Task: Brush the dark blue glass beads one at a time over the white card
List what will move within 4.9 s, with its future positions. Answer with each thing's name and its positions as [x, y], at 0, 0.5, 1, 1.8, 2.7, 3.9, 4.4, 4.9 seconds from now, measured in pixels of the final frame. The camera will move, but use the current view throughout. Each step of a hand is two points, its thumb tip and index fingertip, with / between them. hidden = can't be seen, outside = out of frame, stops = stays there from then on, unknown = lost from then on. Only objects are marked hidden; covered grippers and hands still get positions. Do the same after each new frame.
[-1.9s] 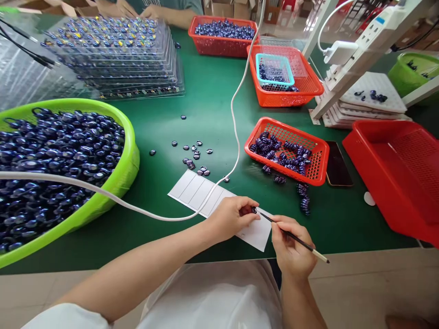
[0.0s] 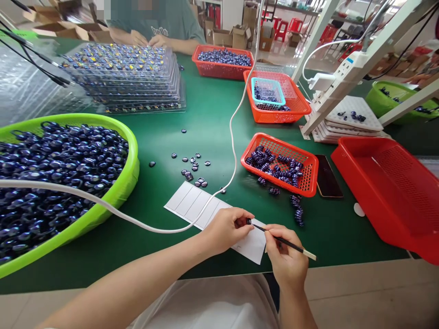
black tweezers with cream end: [285, 241] [294, 247] [301, 240] [306, 245] [304, 243] [273, 240] [302, 239] [296, 241]
dark blue bead: [248, 221] [249, 217] [248, 217] [171, 192] stops
dark blue bead: hidden hidden hidden hidden [266, 213] [225, 245] [242, 223] [247, 220]
left hand: [253, 226]/[254, 220] [257, 224]/[256, 215] [254, 227]/[256, 216] [253, 200]/[270, 193] [261, 213]/[265, 215] [225, 254]/[238, 256] [244, 227]/[253, 226] [254, 225]/[257, 218]
right hand: [267, 235]/[269, 236] [276, 239]/[279, 237] [287, 230]/[289, 230] [290, 236]/[292, 236] [291, 237]/[295, 236] [259, 240]/[261, 242] [284, 232]/[290, 234] [285, 231]/[287, 234]

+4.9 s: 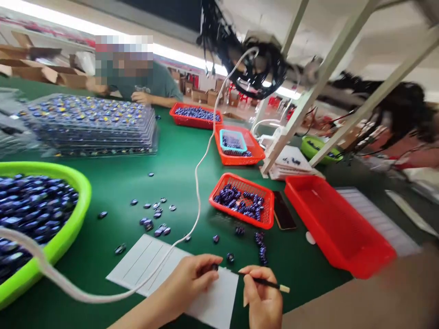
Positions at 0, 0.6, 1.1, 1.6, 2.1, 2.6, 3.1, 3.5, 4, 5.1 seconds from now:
black tweezers with cream end: [262, 281] [262, 282] [257, 287] [255, 287] [254, 287] [253, 289] [251, 286] [260, 289] [277, 285] [245, 258]
dark blue bead: [214, 267] [218, 269] [218, 273] [218, 273] [218, 274] [217, 273] [217, 274] [207, 258] [193, 232] [193, 232]
left hand: [221, 271]/[225, 263] [219, 275]/[226, 265] [217, 279]/[227, 269] [216, 279]/[226, 268] [216, 280]/[227, 269] [216, 280]/[226, 271] [213, 282]/[226, 273] [204, 264]/[215, 251] [235, 258]/[240, 247] [194, 281]/[211, 274]
right hand: [251, 271]/[254, 275] [245, 280]/[251, 276] [240, 285]/[243, 282] [237, 287]/[240, 282] [238, 284]/[240, 282] [236, 287]/[237, 285] [235, 285]/[236, 282] [242, 285]/[245, 282] [263, 274]/[268, 276] [229, 256]/[233, 257]

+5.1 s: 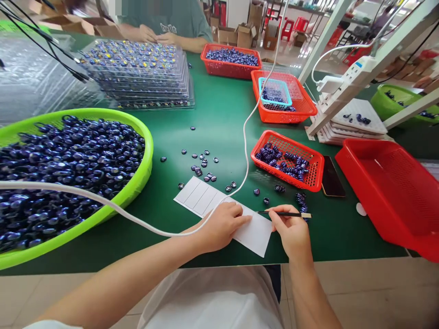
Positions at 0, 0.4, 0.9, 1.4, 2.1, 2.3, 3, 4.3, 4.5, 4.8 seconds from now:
black tweezers with cream end: [285, 214] [282, 214] [282, 213] [282, 216] [289, 217] [284, 216] [282, 216] [305, 240] [305, 240] [306, 236]
left hand: [237, 222]/[251, 220] [238, 224]/[250, 219] [238, 224]/[249, 221] [238, 225]/[250, 219] [237, 225]/[250, 220] [238, 224]/[250, 219] [239, 225]/[251, 219] [260, 223]/[267, 219] stops
right hand: [270, 210]/[272, 211] [268, 210]/[269, 213] [268, 209]/[268, 213] [267, 212]/[266, 215] [272, 212]/[272, 215] [269, 213]/[268, 214] [268, 213]/[268, 214] [286, 233]/[292, 234] [285, 233]/[292, 233] [291, 230]/[298, 231]

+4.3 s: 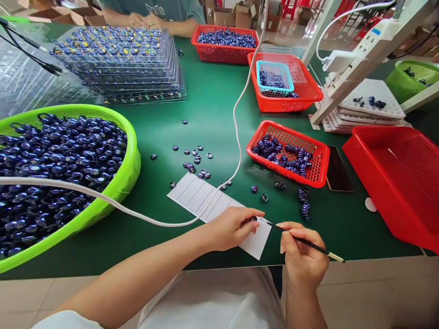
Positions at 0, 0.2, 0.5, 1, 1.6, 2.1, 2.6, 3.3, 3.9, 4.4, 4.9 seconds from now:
black tweezers with cream end: [306, 242] [305, 243] [308, 239] [305, 239] [305, 237] [306, 238] [305, 238] [294, 242] [294, 243] [289, 247] [290, 244]
right hand: [285, 234]/[292, 236] [284, 234]/[292, 235] [290, 231]/[298, 232] [287, 231]/[296, 232] [289, 229]/[298, 231] [291, 229]/[298, 231] [288, 229]/[294, 231] [274, 235]/[277, 233] [274, 235]/[277, 232] [270, 238]/[270, 237] [272, 236]/[273, 234]

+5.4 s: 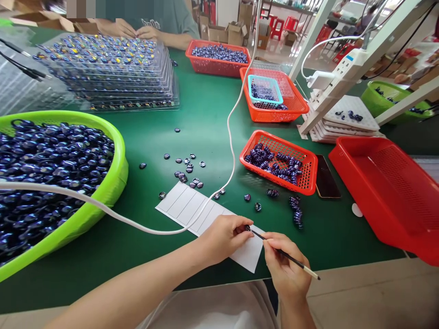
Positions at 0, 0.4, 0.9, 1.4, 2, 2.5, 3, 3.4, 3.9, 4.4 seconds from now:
black tweezers with cream end: [285, 254] [287, 254] [286, 254] [285, 253] [289, 255] [285, 253] [284, 253] [283, 253] [291, 251] [304, 252]
dark blue bead: [247, 228] [248, 228] [247, 228] [247, 228] [246, 227] [247, 228] [246, 229] [247, 229] [239, 216] hidden
left hand: [249, 233]/[255, 226] [252, 234]/[255, 226] [251, 234]/[255, 225] [251, 234]/[255, 226] [251, 234]/[254, 227] [251, 233]/[254, 226] [251, 234]/[254, 228] [251, 235]/[254, 229] [242, 218]/[246, 209] [254, 214]/[262, 202]
right hand: [266, 246]/[267, 245] [268, 247]/[270, 244] [268, 245]/[269, 244] [267, 245]/[268, 244] [268, 248]/[270, 246] [265, 247]/[267, 244] [265, 246]/[267, 244] [264, 247]/[266, 244] [273, 244]/[275, 241] [287, 242]/[291, 240]

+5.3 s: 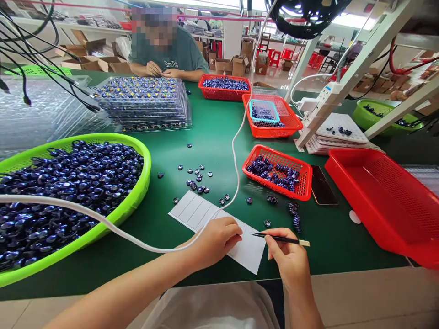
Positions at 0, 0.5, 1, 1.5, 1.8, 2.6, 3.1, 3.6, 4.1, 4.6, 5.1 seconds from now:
black tweezers with cream end: [281, 239] [272, 224] [273, 225] [292, 235] [296, 244] [296, 245] [296, 245] [296, 245] [296, 245] [289, 254] [283, 254]
dark blue bead: hidden hidden hidden [234, 230] [238, 225] [247, 227] [246, 226] [245, 227] [247, 232] stops
left hand: [239, 235]/[241, 237] [229, 242]/[244, 235] [227, 243]/[243, 234] [233, 235]/[240, 229] [252, 230]/[251, 229] [251, 230]/[257, 228] [251, 232]/[253, 225] [249, 230]/[255, 224] [254, 239]/[253, 233] stops
right hand: [268, 234]/[267, 234] [258, 223]/[261, 225] [258, 223]/[261, 226] [273, 229]/[276, 231] [282, 236]/[287, 239] [280, 238]/[286, 240] [282, 237]/[287, 239] [282, 238]/[289, 239] [282, 238]/[289, 240] [269, 248]/[274, 246] [266, 249]/[268, 246]

